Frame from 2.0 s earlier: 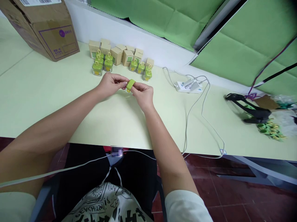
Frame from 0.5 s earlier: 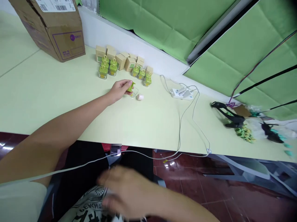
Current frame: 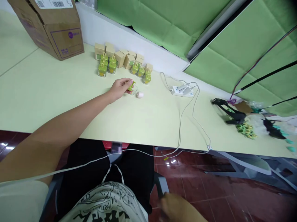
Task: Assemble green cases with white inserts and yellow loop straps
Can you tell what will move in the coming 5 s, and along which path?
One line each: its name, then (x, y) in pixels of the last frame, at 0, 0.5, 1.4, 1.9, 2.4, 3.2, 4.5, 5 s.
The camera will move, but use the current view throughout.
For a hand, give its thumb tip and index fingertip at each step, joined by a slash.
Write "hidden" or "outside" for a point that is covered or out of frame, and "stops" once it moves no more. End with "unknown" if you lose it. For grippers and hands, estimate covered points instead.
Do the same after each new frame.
left hand: (135, 80)/(134, 84) (135, 80)/(134, 84) (133, 77)/(132, 81) (132, 77)/(132, 81) (133, 78)/(132, 82) (135, 80)/(134, 84) (137, 86)/(136, 86) (129, 77)/(129, 82)
right hand: (152, 210)/(145, 199) (129, 198)/(120, 183) (87, 190)/(89, 190) unknown

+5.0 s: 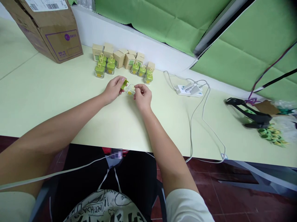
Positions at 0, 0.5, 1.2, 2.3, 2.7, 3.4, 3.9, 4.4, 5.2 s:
green case lid: (124, 84) (125, 87) (125, 87) (125, 88) (125, 88) (124, 88) (126, 91) (124, 95) (124, 94)
left hand: (126, 76)/(127, 82) (127, 79)/(126, 86) (127, 80)/(126, 86) (127, 81)/(126, 86) (128, 81)/(127, 86) (125, 82)/(130, 85) (128, 88)/(133, 87) (128, 87)/(133, 89) (128, 85)/(131, 88)
right hand: (135, 87)/(135, 88) (131, 84)/(130, 88) (130, 90)/(129, 90) (128, 88)/(128, 87) (128, 90)/(128, 91) (128, 89)/(126, 90) (127, 91)/(125, 91) (125, 93)/(123, 98) (126, 94)/(121, 95)

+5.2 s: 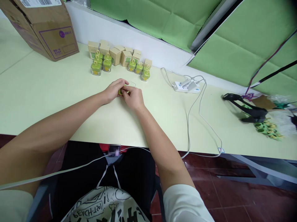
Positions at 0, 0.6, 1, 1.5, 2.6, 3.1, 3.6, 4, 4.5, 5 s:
green case lid: (121, 91) (122, 88) (122, 88) (122, 88) (121, 86) (121, 85) (122, 85) stops
left hand: (124, 82)/(128, 85) (128, 71)/(129, 86) (127, 71)/(127, 86) (126, 70)/(125, 86) (122, 66)/(125, 85) (121, 66)/(125, 84) (124, 67)/(125, 84) (127, 69)/(126, 85) stops
right hand: (123, 91)/(118, 92) (123, 87)/(119, 86) (124, 87)/(120, 86) (121, 86)/(119, 84) (122, 87)/(119, 85) (122, 86)/(121, 86) (121, 85)/(121, 86) stops

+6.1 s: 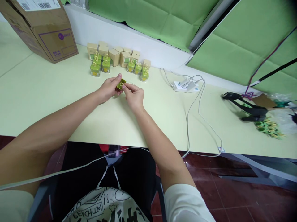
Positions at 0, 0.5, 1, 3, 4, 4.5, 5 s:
green case lid: (121, 84) (121, 86) (120, 88) (124, 89) (124, 87) (118, 76) (119, 76)
white insert: hidden hidden hidden hidden hidden (136, 93) (142, 86)
yellow loop strap: (122, 84) (121, 85) hidden hidden hidden (113, 84) (114, 85)
left hand: (124, 68)/(124, 84) (125, 70)/(124, 85) (126, 72)/(125, 86) (130, 77)/(127, 80) (126, 83)/(122, 86) (117, 69)/(115, 76) (115, 70)/(114, 76)

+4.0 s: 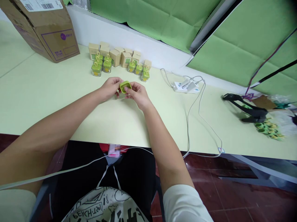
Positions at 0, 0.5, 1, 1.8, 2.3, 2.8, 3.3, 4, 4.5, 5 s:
green case lid: (125, 87) (119, 76) (120, 77) (124, 80) (123, 80) (123, 80) (123, 80) (124, 78) (123, 77) (123, 79)
white insert: hidden (136, 93) (143, 86) (130, 83) (129, 82) (129, 82) (129, 82) (130, 80) (130, 78) (129, 81)
yellow loop strap: hidden (114, 84) (115, 85) (119, 87) (119, 82) (115, 81) hidden hidden hidden (115, 78)
left hand: (127, 83)/(123, 86) (119, 69)/(116, 76) (116, 70)/(115, 76) (123, 75)/(119, 79) (120, 78)/(120, 81) (120, 76)/(119, 79) (121, 77)/(120, 79) (123, 74)/(121, 78) (121, 72)/(119, 75) (122, 74)/(120, 77)
right hand: (122, 86)/(126, 88) (139, 84)/(138, 81) (137, 86)/(139, 85) (126, 81)/(130, 81) (126, 81)/(128, 81) (127, 80)/(128, 80) (126, 80)/(127, 80) (127, 78)/(128, 77) (128, 79)/(128, 76) (125, 80)/(126, 78)

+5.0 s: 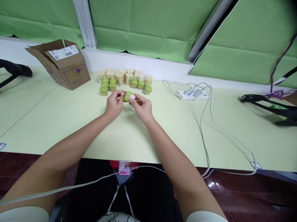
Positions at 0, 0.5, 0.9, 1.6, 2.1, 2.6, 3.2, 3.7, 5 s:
green case lid: (127, 97) (128, 98) (130, 97) (129, 97) (127, 96) (128, 97) (127, 95) (128, 104) (129, 106)
yellow loop strap: (120, 96) (122, 97) (125, 98) (124, 97) (124, 97) (123, 97) (121, 95) (125, 102) (126, 104)
clear case base: (131, 104) (131, 104) (131, 104) (131, 104) (131, 104) (131, 104) (133, 103) (129, 110) (129, 111)
left hand: (126, 93)/(124, 95) (129, 94)/(129, 93) (133, 97)/(131, 93) (132, 96)/(131, 92) (129, 94)/(129, 91) (130, 95)/(129, 92) (131, 98)/(126, 92) (132, 109)/(132, 100) (132, 107)/(133, 104)
right hand: (128, 97)/(130, 95) (128, 98)/(130, 96) (129, 98)/(129, 98) (129, 98)/(129, 96) (134, 94)/(136, 95) (133, 97)/(135, 96) (131, 106)/(134, 97) (128, 111)/(129, 99) (127, 111)/(128, 101)

